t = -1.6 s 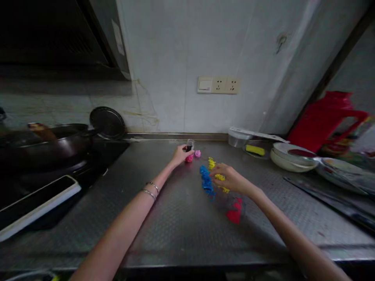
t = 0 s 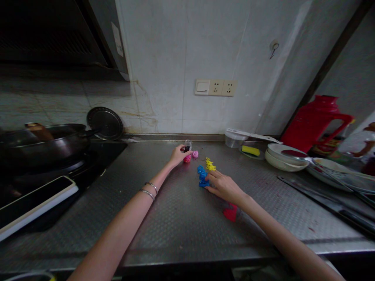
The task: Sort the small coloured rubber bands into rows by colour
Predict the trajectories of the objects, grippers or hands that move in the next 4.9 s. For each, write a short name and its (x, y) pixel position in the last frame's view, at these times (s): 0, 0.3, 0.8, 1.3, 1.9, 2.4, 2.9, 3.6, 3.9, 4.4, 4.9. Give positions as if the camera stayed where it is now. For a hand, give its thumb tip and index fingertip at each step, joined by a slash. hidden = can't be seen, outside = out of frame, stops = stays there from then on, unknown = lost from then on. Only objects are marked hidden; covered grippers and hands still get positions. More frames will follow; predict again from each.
bunch of blue rubber bands: (204, 184) (203, 184) (205, 180) (205, 165) (189, 138) (187, 140) (187, 143) hidden hidden hidden hidden
left hand: (192, 152)/(188, 148) (192, 152)/(188, 148) (193, 152)/(188, 149) (192, 152)/(187, 149) (192, 152)/(187, 148) (192, 152)/(188, 149) (192, 153)/(188, 150) (192, 153)/(187, 150) (192, 153)/(187, 150) (189, 156)/(188, 149) (180, 161)/(183, 161)
right hand: (207, 187)/(204, 182) (206, 186)/(201, 183) (207, 184)/(202, 181) (206, 168)/(202, 165) (192, 138)/(190, 138) (190, 141)/(187, 139) (188, 139)/(186, 140) (183, 139)/(187, 148) (189, 135)/(190, 138) (185, 150)/(187, 142) (191, 148)/(192, 141)

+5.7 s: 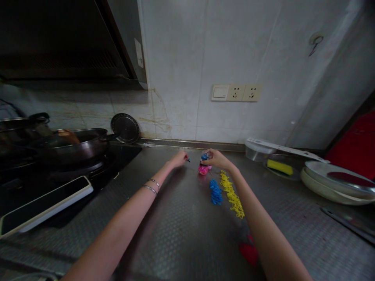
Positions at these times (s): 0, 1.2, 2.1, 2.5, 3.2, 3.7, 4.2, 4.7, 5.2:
blue rubber band: (189, 161) (191, 155) (207, 150) hidden hidden hidden hidden hidden hidden
bunch of blue rubber bands: hidden hidden hidden hidden hidden (217, 201) (217, 197) (217, 194) (218, 192)
left hand: (187, 161)/(188, 161) (189, 156)/(190, 157) (206, 148)/(204, 151) (204, 171)/(204, 162) (207, 171)/(206, 167) stops
right hand: (202, 164)/(203, 155) (202, 164)/(204, 158) (202, 164)/(203, 156) (202, 164)/(203, 157) (216, 159)/(215, 158) (221, 208)/(219, 196) (216, 201)/(218, 195) (216, 197)/(216, 193) (217, 195)/(216, 191)

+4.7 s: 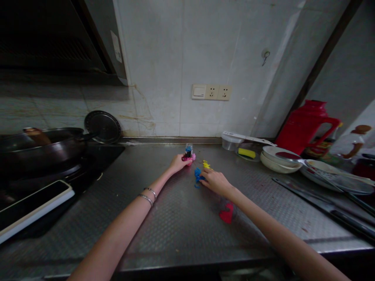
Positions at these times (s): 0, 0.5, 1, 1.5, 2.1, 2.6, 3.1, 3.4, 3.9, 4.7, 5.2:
bunch of blue rubber bands: (201, 179) (202, 177) (199, 160) (192, 141) (188, 144) (189, 145) hidden hidden hidden hidden hidden
right hand: (201, 181)/(200, 178) (201, 179)/(200, 176) (201, 163)/(200, 160) (193, 143)/(193, 143) (188, 147)/(189, 145) (188, 139)/(189, 140) unknown

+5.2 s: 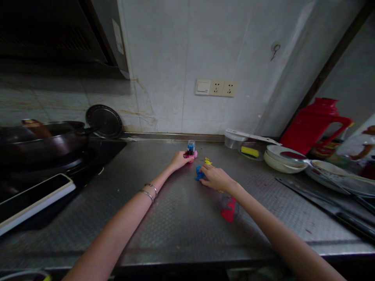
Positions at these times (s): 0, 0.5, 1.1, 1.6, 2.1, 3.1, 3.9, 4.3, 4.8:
small clear jar: (191, 148) (191, 148) (191, 149) (191, 148) (191, 148) (189, 147) (184, 144) (186, 145) (189, 146)
bunch of blue rubber bands: (200, 176) (200, 171) (201, 168) (196, 142) (192, 141) hidden hidden hidden hidden
blue rubber band: hidden hidden hidden hidden hidden hidden (192, 157) (194, 153) (192, 139)
right hand: (201, 180)/(202, 174) (200, 173)/(202, 170) (201, 170)/(201, 171) (197, 144)/(197, 145) (194, 143)/(192, 142) (200, 154)/(198, 154) (195, 159)/(193, 158) (196, 154)/(195, 154) (194, 140)/(192, 140)

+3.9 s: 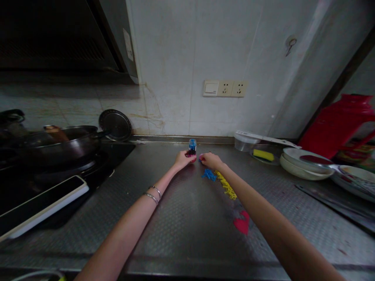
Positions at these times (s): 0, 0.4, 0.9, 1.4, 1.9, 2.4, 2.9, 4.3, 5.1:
blue rubber band: (200, 160) (203, 156) (200, 141) hidden hidden hidden hidden hidden hidden
bunch of blue rubber bands: (210, 175) (210, 175) (210, 175) (210, 175) (210, 175) (210, 175) (210, 175) (207, 171) (206, 165)
right hand: (204, 162)/(201, 161) (204, 157)/(203, 157) (203, 142)/(201, 143) (195, 138)/(200, 146) (197, 135)/(199, 145) (218, 177)/(212, 174) (217, 176)/(210, 172) (208, 174)/(205, 172) (211, 167)/(207, 167)

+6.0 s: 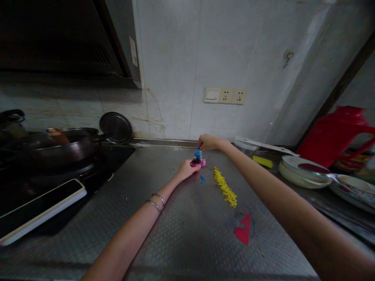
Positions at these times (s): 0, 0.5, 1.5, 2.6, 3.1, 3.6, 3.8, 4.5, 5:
right hand: (202, 149)/(199, 150) (199, 149)/(198, 147) (192, 143)/(197, 152) (203, 171)/(202, 170) (206, 169)/(206, 170) (208, 180)/(205, 178) (207, 184)/(205, 180) (204, 178)/(201, 178) (205, 178)/(201, 179)

